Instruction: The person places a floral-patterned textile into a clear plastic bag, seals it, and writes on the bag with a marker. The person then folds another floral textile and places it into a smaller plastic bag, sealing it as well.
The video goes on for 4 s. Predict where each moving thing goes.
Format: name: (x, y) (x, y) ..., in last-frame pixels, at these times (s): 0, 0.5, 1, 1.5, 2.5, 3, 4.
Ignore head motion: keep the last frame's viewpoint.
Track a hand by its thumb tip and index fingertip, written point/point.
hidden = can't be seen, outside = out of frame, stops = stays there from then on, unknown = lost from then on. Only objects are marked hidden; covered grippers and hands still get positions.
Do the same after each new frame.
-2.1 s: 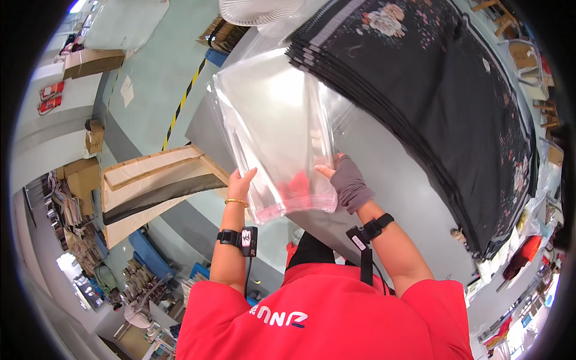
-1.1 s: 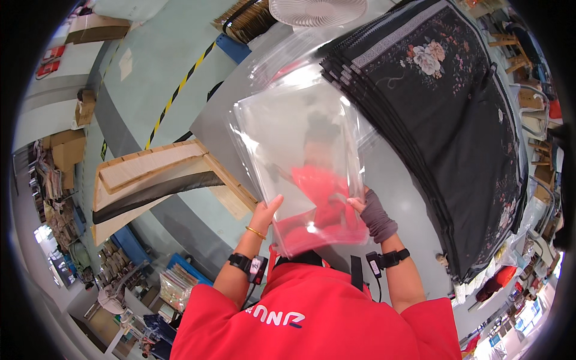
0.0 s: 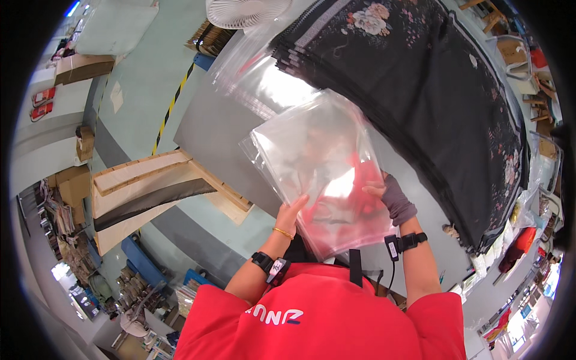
stack of clear plastic bags with pink strips: (322, 173) (306, 172) (383, 203) (421, 235) (244, 259) (278, 264) (370, 214)
left hand: (303, 197)/(302, 193) (280, 189)/(279, 183) (339, 212)/(338, 194) (388, 249)/(388, 240) (236, 271)/(234, 266) (270, 285)/(268, 278) (272, 163)/(271, 156)
right hand: (365, 188)/(367, 174) (347, 195)/(346, 189) (394, 244)/(395, 231) (421, 271)/(419, 269) (262, 264)/(265, 257) (314, 281)/(313, 276) (402, 235)/(402, 229)

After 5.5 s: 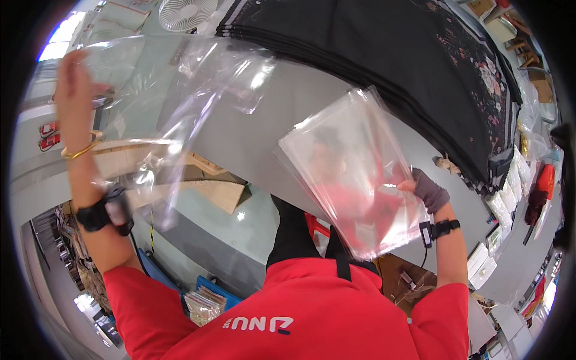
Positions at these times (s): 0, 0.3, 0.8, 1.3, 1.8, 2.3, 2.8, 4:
stack of clear plastic bags with pink strips: (354, 173) (350, 174) (363, 179) (341, 184) (338, 160) (341, 160) (343, 157) (340, 145)
large clear plastic bag: (153, 112) (171, 106) (259, 90) (262, 89) (270, 88) (268, 89) (269, 92) (266, 94)
left hand: (83, 65)/(87, 57) (125, 136)/(117, 129) (267, 127)/(259, 124) (286, 141)/(279, 134) (258, 149)/(256, 148) (251, 136)/(249, 137) (255, 141)/(254, 141) (269, 149)/(266, 150)
right hand: (400, 187)/(396, 180) (394, 181)/(391, 173) (417, 204)/(420, 192) (386, 167)/(386, 163) (391, 151)/(393, 147) (391, 153)/(390, 141) (306, 201)/(297, 175) (296, 156)/(283, 135)

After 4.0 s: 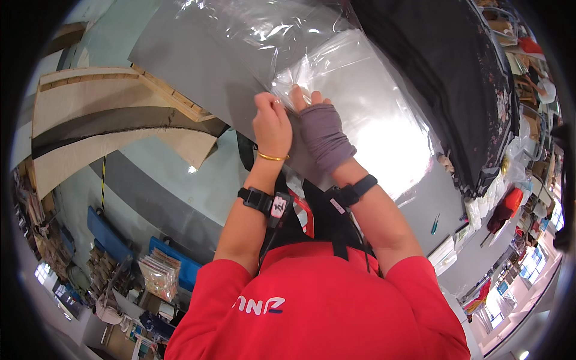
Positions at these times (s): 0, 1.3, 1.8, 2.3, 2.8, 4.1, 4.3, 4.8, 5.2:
stack of clear plastic bags with pink strips: (360, 115) (315, 132) (322, 135) (310, 127) (318, 134) (283, 81) (290, 88) (293, 95) (293, 95)
large clear plastic bag: (288, 36) (282, 63) (311, 105) (308, 126) (318, 138) (288, 88) (296, 96) (297, 105) (298, 107)
left hand: (281, 99)/(276, 99) (245, 142)/(240, 132) (279, 198)/(276, 190) (290, 185)/(295, 179) (307, 187)/(309, 182) (339, 198)/(331, 178) (336, 198)/(331, 176) (332, 204)/(329, 184) (327, 207)/(322, 201)
right hand: (305, 114)/(296, 87) (360, 81)/(355, 83) (388, 166)/(384, 172) (382, 169)/(380, 166) (348, 215)/(347, 195) (324, 149)/(309, 132) (333, 184)/(326, 154) (337, 179)/(329, 156) (328, 180)/(322, 155)

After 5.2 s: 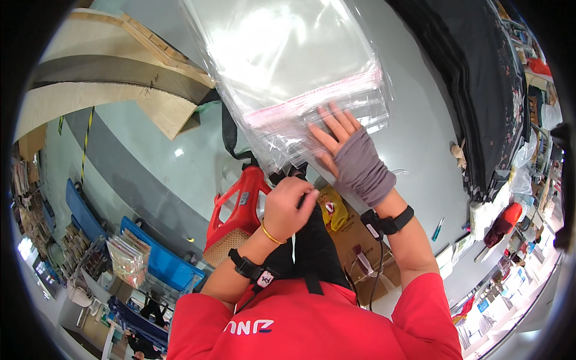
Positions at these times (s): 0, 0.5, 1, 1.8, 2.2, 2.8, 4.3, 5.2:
stack of clear plastic bags with pink strips: (286, 45) (282, 44) (339, 20) (346, 46) (317, 55) (319, 68) (321, 63) (320, 72)
large clear plastic bag: (290, 58) (286, 62) (359, 32) (379, 60) (322, 65) (331, 77) (331, 77) (327, 83)
left hand: (314, 189)/(308, 180) (280, 159)/(283, 159) (493, 204)/(491, 186) (472, 270)/(471, 258) (406, 181)/(403, 175) (410, 192)/(420, 184) (347, 153)/(348, 109) (327, 127)/(331, 99)
right hand: (318, 154)/(314, 121) (308, 134)/(300, 119) (439, 110)/(384, 41) (388, 158)/(365, 138) (381, 153)/(366, 139) (390, 218)/(387, 202) (378, 160)/(382, 145) (386, 141)/(387, 126)

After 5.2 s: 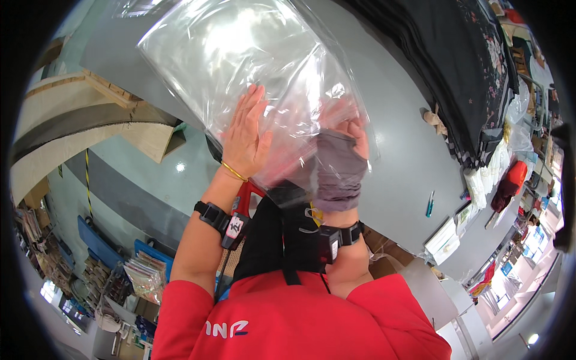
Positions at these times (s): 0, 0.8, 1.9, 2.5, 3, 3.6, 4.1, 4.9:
stack of clear plastic bags with pink strips: (252, 76) (255, 81) (217, 60) (256, 60) (274, 81) (274, 81) (275, 80) (265, 72)
large clear plastic bag: (261, 85) (262, 88) (220, 65) (261, 65) (280, 86) (280, 86) (278, 82) (265, 71)
left hand: (270, 128)/(267, 100) (273, 131)/(269, 103) (296, 172)/(288, 169) (293, 115)/(296, 86) (304, 135)/(312, 106) (300, 135)/(310, 108) (268, 185)/(275, 175) (273, 149)/(254, 136)
right hand: (337, 126)/(336, 110) (369, 127)/(358, 110) (287, 179)/(282, 143) (310, 153)/(299, 150) (315, 182)/(307, 177) (398, 259)/(394, 254) (392, 106)/(379, 105) (341, 80)/(344, 52)

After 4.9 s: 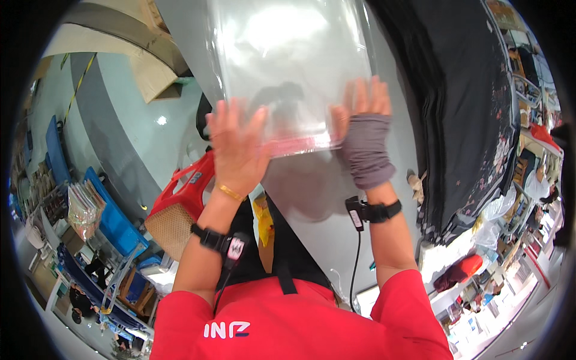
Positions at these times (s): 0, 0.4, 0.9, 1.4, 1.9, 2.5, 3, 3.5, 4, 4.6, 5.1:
stack of clear plastic bags with pink strips: (290, 67) (276, 54) (289, 98) (264, 96) (333, 136) (349, 145) (332, 133) (324, 126) stops
large clear plastic bag: (290, 67) (275, 54) (288, 100) (265, 98) (333, 136) (349, 145) (332, 133) (322, 126) stops
black marker: hidden hidden (430, 273) (430, 273) (442, 271) (374, 214) (388, 192) (310, 163) (311, 162) (321, 162) (345, 161)
black marker cap: hidden hidden (436, 268) (436, 268) (434, 262) (353, 231) (278, 213) (282, 191) stops
left hand: (258, 140)/(248, 119) (232, 117)/(211, 110) (236, 156)/(231, 146) (162, 151)/(160, 152) (364, 249)/(369, 240) (359, 245)/(345, 254) (282, 223)/(280, 210) (281, 195)/(277, 185) stops
right hand: (352, 109)/(370, 86) (350, 95)/(361, 86) (387, 238)/(385, 238) (418, 274)/(417, 275) (440, 274)/(440, 267) (374, 224)/(362, 222) (385, 191)/(383, 181) (300, 153)/(308, 144) (305, 148)/(312, 142) (314, 149)/(322, 144) (333, 148)/(343, 145)

